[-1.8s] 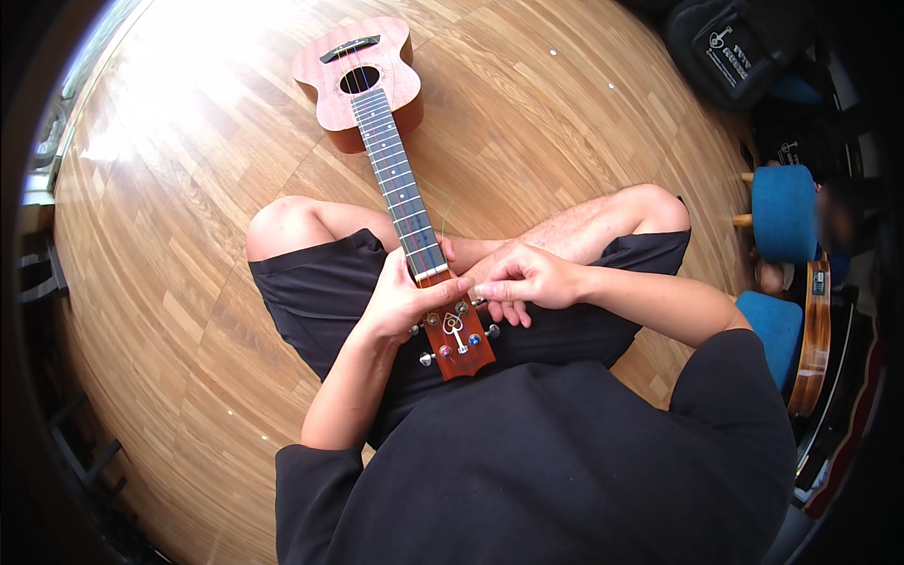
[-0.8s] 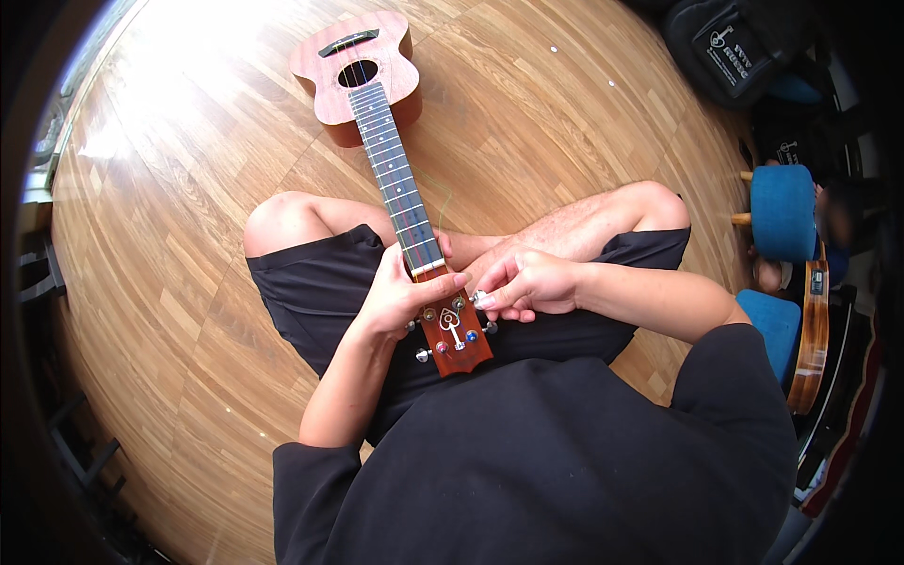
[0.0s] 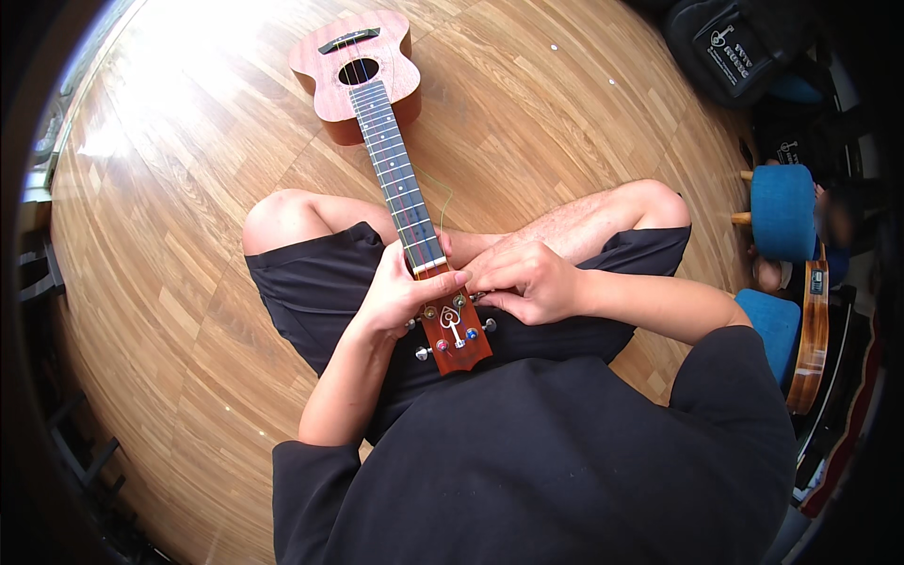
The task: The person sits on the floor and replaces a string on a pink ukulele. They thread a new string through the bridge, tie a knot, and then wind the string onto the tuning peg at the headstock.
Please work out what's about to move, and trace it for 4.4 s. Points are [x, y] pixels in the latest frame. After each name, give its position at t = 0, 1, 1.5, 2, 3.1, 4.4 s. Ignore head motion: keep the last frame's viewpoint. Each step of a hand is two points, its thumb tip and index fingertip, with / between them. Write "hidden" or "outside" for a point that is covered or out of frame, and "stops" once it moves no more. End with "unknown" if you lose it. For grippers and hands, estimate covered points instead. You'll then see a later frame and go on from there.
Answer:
right hand: [483, 301]/[467, 288] [522, 318]/[497, 318] [526, 288]/[508, 278] [498, 306]/[500, 283] [482, 301]/[483, 296] [486, 306]/[477, 289]

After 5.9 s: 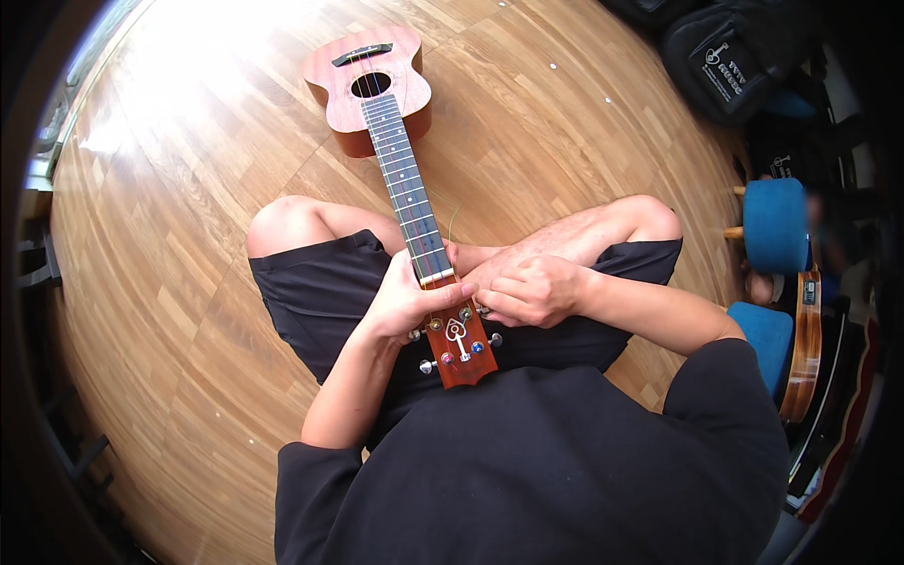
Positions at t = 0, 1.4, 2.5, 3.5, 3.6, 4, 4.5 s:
pink ukulele: [403, 181] [400, 174] [395, 155] stops
left hand: [472, 287]/[451, 262] [470, 282]/[447, 258] [456, 261]/[437, 236] [456, 264]/[437, 241] [455, 264]/[436, 241] [456, 265]/[435, 243] [462, 267]/[439, 247]
right hand: [490, 312]/[482, 294] [484, 308]/[478, 292] [473, 304]/[479, 288] [470, 305]/[470, 287] [473, 300]/[470, 281] [469, 295]/[478, 289] [473, 302]/[475, 284]

